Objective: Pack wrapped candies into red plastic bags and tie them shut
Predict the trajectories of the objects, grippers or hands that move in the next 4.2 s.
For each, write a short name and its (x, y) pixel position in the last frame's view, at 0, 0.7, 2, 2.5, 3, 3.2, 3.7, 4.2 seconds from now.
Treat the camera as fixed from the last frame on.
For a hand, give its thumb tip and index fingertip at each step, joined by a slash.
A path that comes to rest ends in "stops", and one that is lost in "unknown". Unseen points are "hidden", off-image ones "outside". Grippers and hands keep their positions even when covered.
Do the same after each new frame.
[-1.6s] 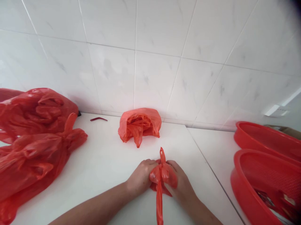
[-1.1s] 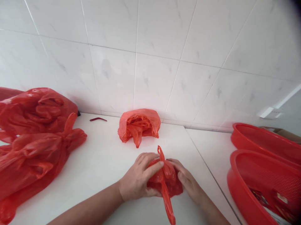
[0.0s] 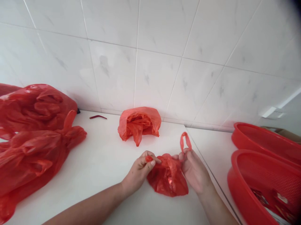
red plastic bag: (168, 176) (163, 190) (162, 192) (161, 187) (54, 178) outside outside outside
left hand: (155, 161)/(161, 166) (166, 178)/(166, 168) (163, 179)/(162, 184) (166, 190)/(168, 177) (57, 163)/(70, 158) (25, 163)/(26, 149) (128, 140)/(130, 128) (136, 127)/(141, 127)
right hand: (188, 150)/(184, 154) (160, 172)/(159, 176) (164, 173)/(165, 175) (169, 164)/(168, 167) (168, 164)/(167, 167) (167, 164)/(167, 168) (161, 168)/(160, 163) (135, 157)/(133, 145)

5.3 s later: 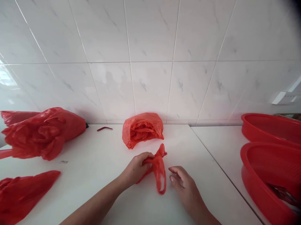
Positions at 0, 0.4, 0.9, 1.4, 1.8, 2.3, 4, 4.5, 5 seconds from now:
red plastic bag: (156, 166) (161, 179) (168, 160) (177, 188) (163, 193) (173, 178) (171, 183) stops
bunch of wrapped candies with white packet: (285, 197) (285, 197) (285, 197) (285, 197) (285, 197) (285, 197) (285, 197) (283, 185) (281, 179)
left hand: (152, 165)/(156, 160) (151, 159)/(158, 163) (144, 155)/(146, 152) (154, 183)/(164, 185) (164, 174)/(164, 174) (149, 162)/(145, 147) (153, 162)/(153, 167) stops
right hand: (173, 175)/(170, 169) (174, 172)/(175, 180) (195, 162)/(195, 164) (175, 172)/(174, 173) (170, 178)/(171, 178) (203, 158)/(200, 160) unknown

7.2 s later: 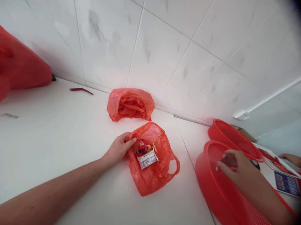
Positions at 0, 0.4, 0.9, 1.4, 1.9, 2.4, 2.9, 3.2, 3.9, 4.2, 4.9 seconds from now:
red plastic bag: (150, 159) (149, 159) (151, 161) (161, 147) (143, 165) (148, 167) (147, 169) (147, 171) (149, 166) (155, 156) (147, 167)
bunch of wrapped candies with white packet: (147, 155) (147, 155) (147, 155) (147, 157) (146, 160) (146, 163) (146, 163) (146, 163) (147, 163) hidden hidden
dark red wrapped candy: (229, 161) (165, 146) (153, 150) hidden hidden hidden hidden hidden hidden hidden hidden
left hand: (138, 138)/(136, 142) (137, 138)/(135, 142) (136, 140)/(132, 137) (124, 125)/(125, 136) (140, 144)/(138, 148) (142, 145)/(144, 152) (142, 157)/(145, 147) (142, 152)/(144, 153) (141, 152)/(141, 154) (145, 163)/(146, 167) (150, 172)/(157, 151)
right hand: (217, 160)/(223, 156) (167, 153)/(169, 143) (172, 165)/(173, 168) unknown

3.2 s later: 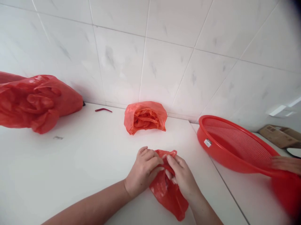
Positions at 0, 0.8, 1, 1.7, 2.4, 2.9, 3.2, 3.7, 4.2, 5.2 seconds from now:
red plastic bag: (168, 186) (170, 181) (175, 169) (168, 181) (101, 166) (46, 153) stops
red plastic bag: hidden hidden hidden hidden hidden hidden hidden (151, 143) (167, 183) (187, 167)
left hand: (161, 165)/(163, 166) (160, 165)/(160, 167) (165, 177)/(167, 181) (172, 187)/(176, 164) unknown
right hand: (168, 155)/(166, 168) (174, 159)/(167, 156) (189, 149)/(185, 147) (174, 154)/(170, 152) (158, 144)/(154, 138) (155, 134)/(151, 126) (153, 136)/(150, 129) (161, 172)/(157, 175) (207, 169)/(204, 174) (190, 165)/(188, 170)

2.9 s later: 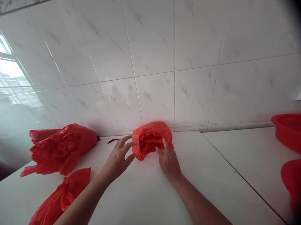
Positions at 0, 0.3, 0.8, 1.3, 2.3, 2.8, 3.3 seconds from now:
red plastic bag: hidden hidden (160, 166) (182, 216) (201, 191) (190, 191) (182, 201)
left hand: (133, 153)/(137, 145) (144, 139)/(152, 138) (145, 143)/(150, 141) (163, 159)/(166, 155) (200, 195)/(192, 194) (159, 179)/(155, 161) (172, 191)/(186, 186)
right hand: (164, 155)/(158, 147) (163, 157)/(158, 150) (179, 202)/(175, 207) (226, 191)/(224, 199) (205, 188)/(206, 195) (226, 178)/(236, 192) (208, 218)/(196, 210)

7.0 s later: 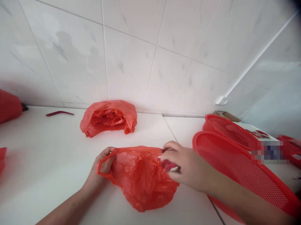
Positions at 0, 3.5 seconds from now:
dark red and gold wrapped candies: (169, 165) (136, 196)

